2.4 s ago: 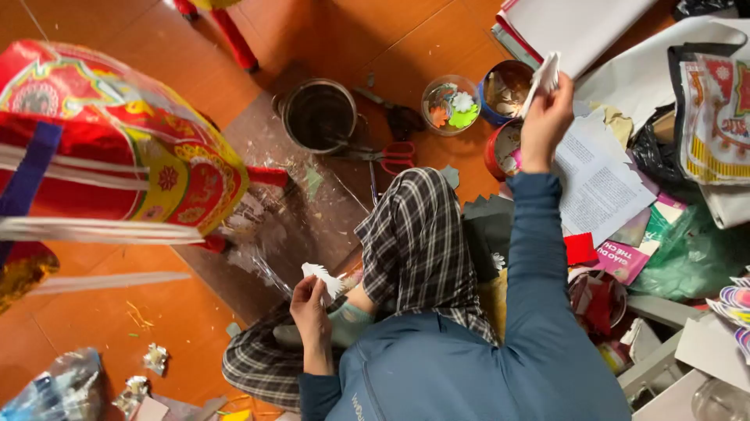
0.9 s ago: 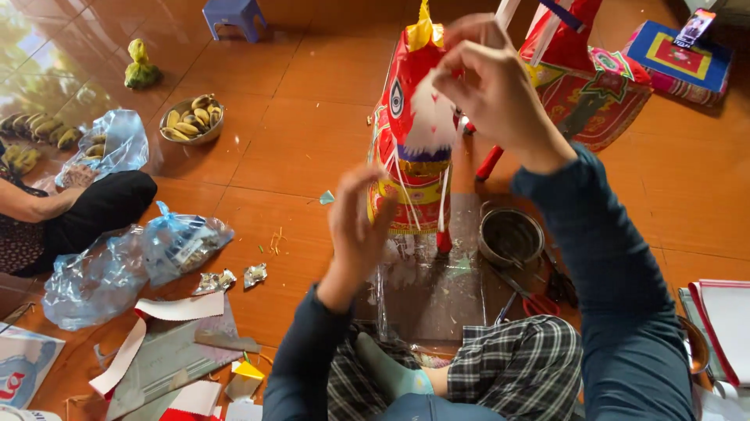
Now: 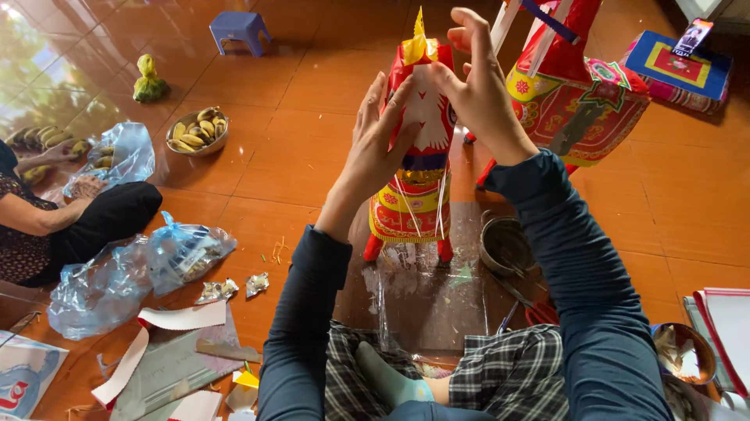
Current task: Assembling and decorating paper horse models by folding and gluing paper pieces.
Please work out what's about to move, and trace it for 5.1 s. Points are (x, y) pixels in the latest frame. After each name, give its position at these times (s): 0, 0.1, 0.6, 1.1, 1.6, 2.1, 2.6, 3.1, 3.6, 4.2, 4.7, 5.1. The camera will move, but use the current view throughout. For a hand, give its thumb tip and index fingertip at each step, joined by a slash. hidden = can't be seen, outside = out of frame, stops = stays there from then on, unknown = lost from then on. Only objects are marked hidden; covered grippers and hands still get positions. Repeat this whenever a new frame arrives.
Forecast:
white serrated paper cutout: (423, 111) (422, 111) (410, 100) stops
left hand: (415, 127)/(411, 83) (413, 128)/(411, 83) (396, 161)/(401, 126) (394, 161)/(396, 127) (392, 164)/(388, 127) (362, 175)/(372, 151) (392, 289)/(388, 282) outside/(531, 418) outside/(551, 418) outside outside outside
right hand: (429, 69)/(454, 12) (418, 70)/(450, 11) (445, 125)/(438, 101) (453, 108)/(440, 93) (437, 99)/(419, 68) (485, 188)/(475, 164) (586, 342)/(578, 353) outside outside (647, 412)/(648, 409) (655, 420)/(662, 409) (651, 411)/(648, 399)

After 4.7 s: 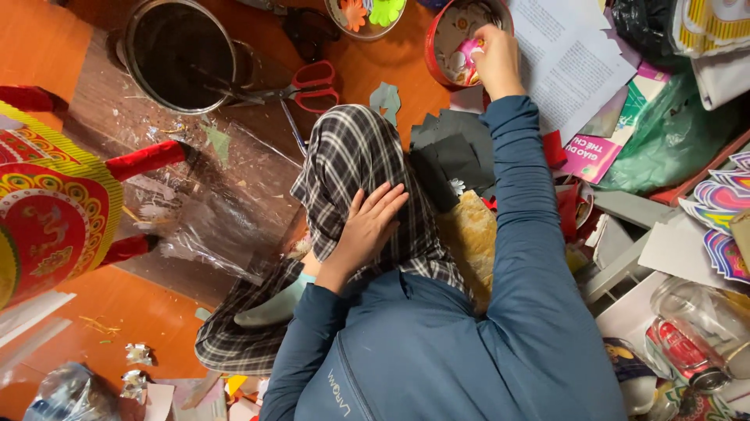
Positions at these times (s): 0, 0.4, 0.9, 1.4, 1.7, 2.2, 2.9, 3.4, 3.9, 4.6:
small white paper piece: hidden hidden hidden (348, 194) (285, 224) (243, 92) (243, 101) (194, 215) (189, 270) (191, 263)
small white paper piece: hidden hidden hidden hidden (297, 241) (300, 266) (294, 263) (217, 229) (201, 247) (200, 251)
left hand: (396, 224)/(405, 195) (395, 223)/(404, 198) (393, 223)/(403, 198) (357, 206)/(347, 185) (297, 239)/(293, 235) (300, 271)/(298, 264) (298, 269)/(293, 259) (217, 235)/(207, 225) (203, 253)/(197, 242) (203, 261)/(200, 251)
right hand: (479, 53)/(475, 36) (470, 52)/(461, 42) (465, 60)/(468, 60) (348, 191)/(349, 192) (293, 224)/(291, 228) (236, 88)/(233, 85) (246, 99)/(240, 102) (207, 211)/(194, 215) (199, 268)/(189, 277) (205, 268)/(190, 278)

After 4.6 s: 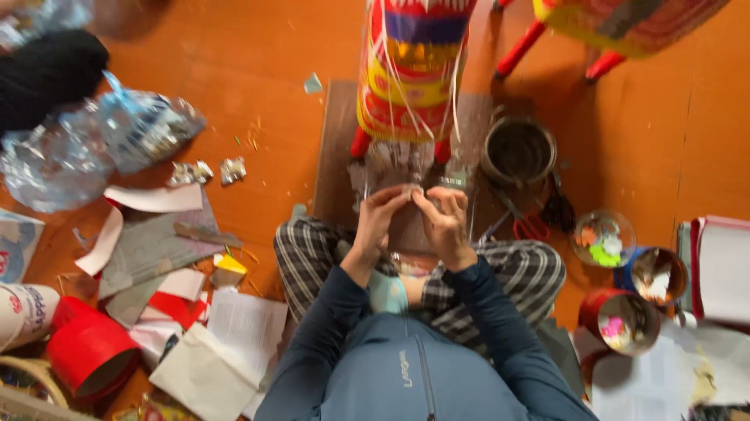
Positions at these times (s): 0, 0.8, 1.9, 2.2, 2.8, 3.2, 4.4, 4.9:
red and yellow paper horse: (412, 64) (412, 64) (412, 64) (412, 64) (412, 64) (412, 64) (420, 15) (436, 55)
small white paper piece: (422, 191) outside hidden hidden hidden hidden hidden hidden
small white paper piece: (414, 188) outside hidden hidden hidden hidden hidden hidden
white and blue pen: (497, 225) (497, 225) (497, 225) (497, 225) hidden hidden (536, 143) outside
left hand: (411, 195)/(409, 187) outside (282, 10)/outside (312, 138)/(316, 133) (372, 167)/(370, 155) (368, 75)/(339, 39) (431, 40)/outside (438, 159)/(396, 83)
right hand: (419, 201)/(410, 194) outside (430, 33)/(432, 28) (558, 209)/(562, 211) (473, 209)/(471, 213) (469, 207)/(470, 208) (517, 132)/(514, 135) outside

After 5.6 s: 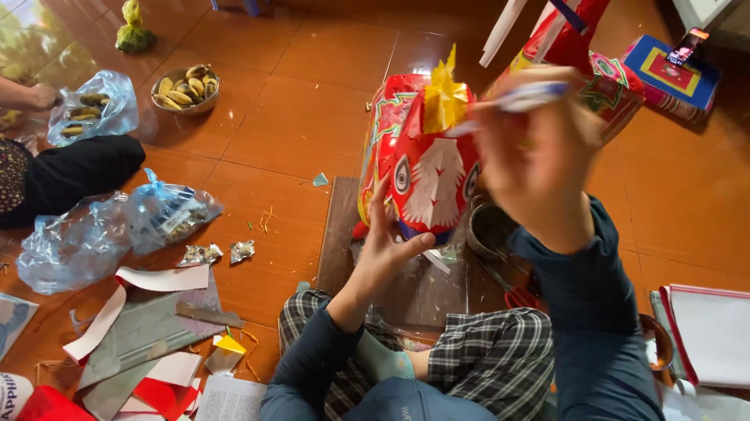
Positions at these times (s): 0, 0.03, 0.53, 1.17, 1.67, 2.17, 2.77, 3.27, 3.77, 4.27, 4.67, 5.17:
red and yellow paper horse: (416, 158) (416, 159) (407, 170) (407, 147) (385, 148) (414, 115) (411, 177) stops
white and blue pen: (510, 104) (489, 104) (400, 88) (371, 104) (356, 113) (510, 180) (467, 277) (474, 269) (493, 259) stops
left hand: (433, 241)/(392, 176) (434, 240)/(394, 177) (436, 240)/(395, 174) (429, 219)/(393, 153) (426, 217)/(393, 147) (425, 135)/(402, 89) (384, 197)/(376, 183) (327, 287)/(326, 282) (331, 281)/(326, 282) (321, 281)/(321, 266) (319, 261)/(309, 262) (322, 259)/(307, 261)
right hand: (475, 105)/(489, 94) (457, 104)/(474, 100) (381, 104)/(413, 104) (388, 141)/(385, 66) (372, 104)/(376, 90) (517, 179)/(521, 164) (470, 282)/(467, 273) (464, 283)/(459, 275) (450, 291)/(453, 296) (459, 287)/(458, 289) (592, 367)/(594, 366) outside

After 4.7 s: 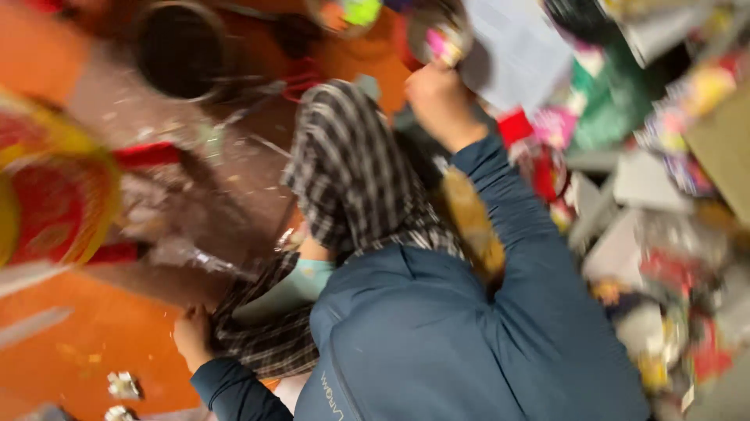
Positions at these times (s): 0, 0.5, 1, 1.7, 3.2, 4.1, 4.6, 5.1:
red triangular paper with pale back: hidden (542, 151) (523, 159) (526, 161) (272, 261) (273, 274) (257, 295) (252, 324)
left hand: (199, 300)/(200, 306) (199, 296)/(199, 308) (199, 298)/(199, 309) (196, 295)/(196, 307) (275, 256)/(269, 254) (270, 254)/(261, 257) (256, 298)/(247, 290) (261, 328)/(237, 323)
right hand: (411, 86)/(411, 83) (555, 140)/(552, 141) (531, 147)/(534, 152) (533, 159)/(533, 157) (291, 255)/(284, 253) (296, 271)/(299, 266) outside (310, 302)/(315, 297)

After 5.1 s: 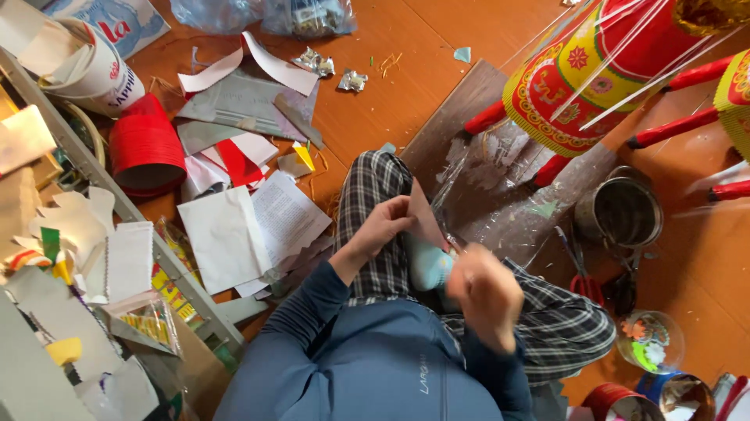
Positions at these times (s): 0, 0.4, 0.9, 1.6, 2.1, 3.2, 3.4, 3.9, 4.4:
red triangular paper with pale back: (425, 218) (431, 223) (429, 228) (424, 237) (410, 277) (432, 233) (432, 251) (431, 261) (428, 260)
left hand: (415, 222)/(423, 203) (431, 226)/(436, 210) (430, 227)/(436, 224) (425, 224)/(431, 223) (422, 260)/(428, 257) (429, 232)/(430, 224) (427, 237)/(436, 231) (410, 248)/(430, 247) (443, 244)/(452, 243)
right hand: (447, 276)/(446, 279) (425, 250)/(440, 251) (428, 251)/(440, 250) (451, 241)/(444, 244) (441, 257)/(437, 239) (466, 244)/(468, 239) (471, 250)/(472, 246) (477, 261)/(472, 258) (469, 253)/(461, 257)

